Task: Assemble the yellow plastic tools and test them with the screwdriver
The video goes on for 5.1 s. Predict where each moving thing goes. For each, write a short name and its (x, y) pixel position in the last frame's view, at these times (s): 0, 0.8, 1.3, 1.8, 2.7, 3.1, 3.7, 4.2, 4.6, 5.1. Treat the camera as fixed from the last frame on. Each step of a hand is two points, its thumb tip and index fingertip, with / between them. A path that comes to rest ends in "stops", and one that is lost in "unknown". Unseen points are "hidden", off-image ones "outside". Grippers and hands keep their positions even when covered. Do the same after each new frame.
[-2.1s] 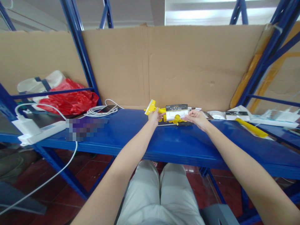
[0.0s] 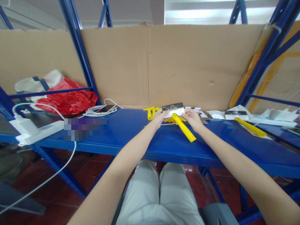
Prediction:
black and white packaging card: (173, 111) (171, 113) (196, 99) (241, 107) hidden hidden (236, 112) stops
yellow plastic scraper: (182, 126) (184, 125) (201, 116) (244, 122) hidden hidden (248, 126) stops
yellow plastic scraper: (150, 114) (150, 114) (150, 114) (150, 114) (150, 114) (150, 114) (150, 114) (151, 113) (159, 102) (182, 114)
left hand: (171, 110)/(168, 109) (166, 114)/(162, 106) (164, 111)/(160, 106) (166, 114)/(164, 109) (170, 116)/(169, 112) (166, 117)/(168, 114) (154, 115)/(154, 115) (152, 115)/(150, 112) (158, 107)/(156, 105) (176, 120)/(175, 114)
right hand: (179, 113)/(184, 112) (176, 123)/(172, 120) (195, 112)/(191, 105) (235, 115)/(236, 110) unknown

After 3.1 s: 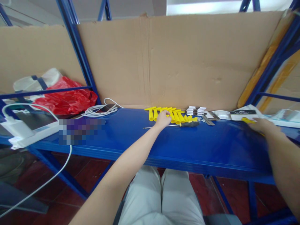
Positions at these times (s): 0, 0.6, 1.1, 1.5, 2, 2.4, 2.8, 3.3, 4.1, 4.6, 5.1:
yellow plastic scraper: (151, 114) (151, 114) (152, 113) (161, 102) (186, 115) (184, 114) (176, 116) (163, 120) stops
left hand: (169, 117)/(171, 114) (156, 115)/(156, 115) (154, 115)/(151, 112) (161, 106)/(158, 104) (180, 121)/(179, 114) (178, 121)/(177, 117) (176, 118)/(174, 115) (173, 117)/(172, 115) (170, 118)/(169, 116) stops

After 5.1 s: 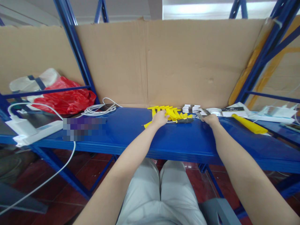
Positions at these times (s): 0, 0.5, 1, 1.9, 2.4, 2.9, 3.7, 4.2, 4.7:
yellow plastic scraper: (158, 118) (159, 118) (159, 118) (161, 121) (161, 120) (161, 121) (165, 122) stops
metal scraper blade: (200, 116) (188, 106) (174, 113) (175, 112) (176, 112) (176, 114) (182, 116) stops
left hand: (167, 116)/(166, 114) (167, 116)/(166, 114) (169, 116)/(168, 115) (170, 117)/(175, 112) (171, 117)/(176, 113) (171, 118)/(176, 113) (174, 120)/(182, 115) stops
right hand: (197, 115)/(203, 117) (191, 109)/(192, 111) (175, 114)/(178, 116) (175, 116)/(177, 118) (173, 115)/(179, 118) (175, 117)/(179, 120) (178, 111)/(181, 113) stops

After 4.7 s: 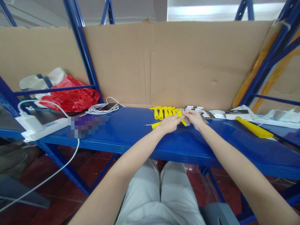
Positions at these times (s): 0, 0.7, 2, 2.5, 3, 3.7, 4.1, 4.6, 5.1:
metal scraper blade: (185, 117) (182, 112) stops
yellow plastic clamp plate: hidden hidden hidden hidden hidden hidden (187, 116) (212, 94) (200, 106)
left hand: (175, 122)/(184, 116) (175, 118)/(181, 112) stops
right hand: (180, 111)/(185, 115) (191, 111)/(189, 112) (186, 117)/(188, 117) (184, 116)/(185, 116) (192, 118)/(192, 121) (192, 119)/(191, 122) (191, 119)/(190, 121) (211, 93)/(210, 91) (200, 105)/(199, 101)

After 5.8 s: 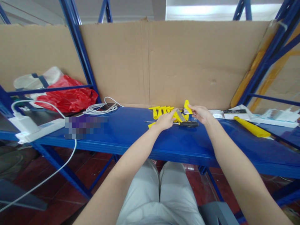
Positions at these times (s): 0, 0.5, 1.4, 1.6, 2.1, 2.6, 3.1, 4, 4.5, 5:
yellow plastic clamp plate: (188, 107) (180, 113) (180, 114) (179, 113) (180, 115) (180, 116) (181, 116) (182, 121) stops
left hand: (174, 119)/(177, 109) (174, 119)/(175, 107) (174, 117)/(177, 114) (173, 116)/(176, 114) (175, 118)/(178, 114) (175, 118)/(179, 114) (175, 119)/(179, 115) (177, 122)/(182, 119) stops
right hand: (184, 104)/(190, 108) (176, 111)/(183, 114) (176, 112)/(182, 112) (176, 111)/(182, 114) (189, 110)/(190, 112) (198, 120)/(193, 119) unknown

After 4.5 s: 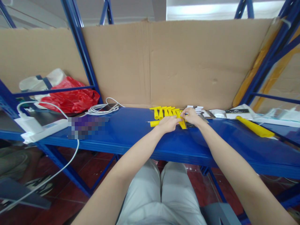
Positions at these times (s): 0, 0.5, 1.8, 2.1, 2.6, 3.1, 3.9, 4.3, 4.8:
yellow plastic scraper: (167, 123) (167, 123) (168, 122) (167, 122) (166, 121) (165, 110) (163, 117) (163, 124) (163, 125)
yellow plastic clamp plate: (182, 122) (182, 122) (184, 120) (183, 120) (181, 116) (170, 102) (166, 100) (170, 110) (171, 111)
left hand: (178, 123)/(182, 120) (177, 122)/(182, 119) (178, 120)/(182, 115) (177, 122)/(180, 112) (174, 119)/(178, 111) (170, 105)/(172, 99) (170, 106)/(167, 107) (174, 115)/(172, 114) (174, 115)/(174, 114)

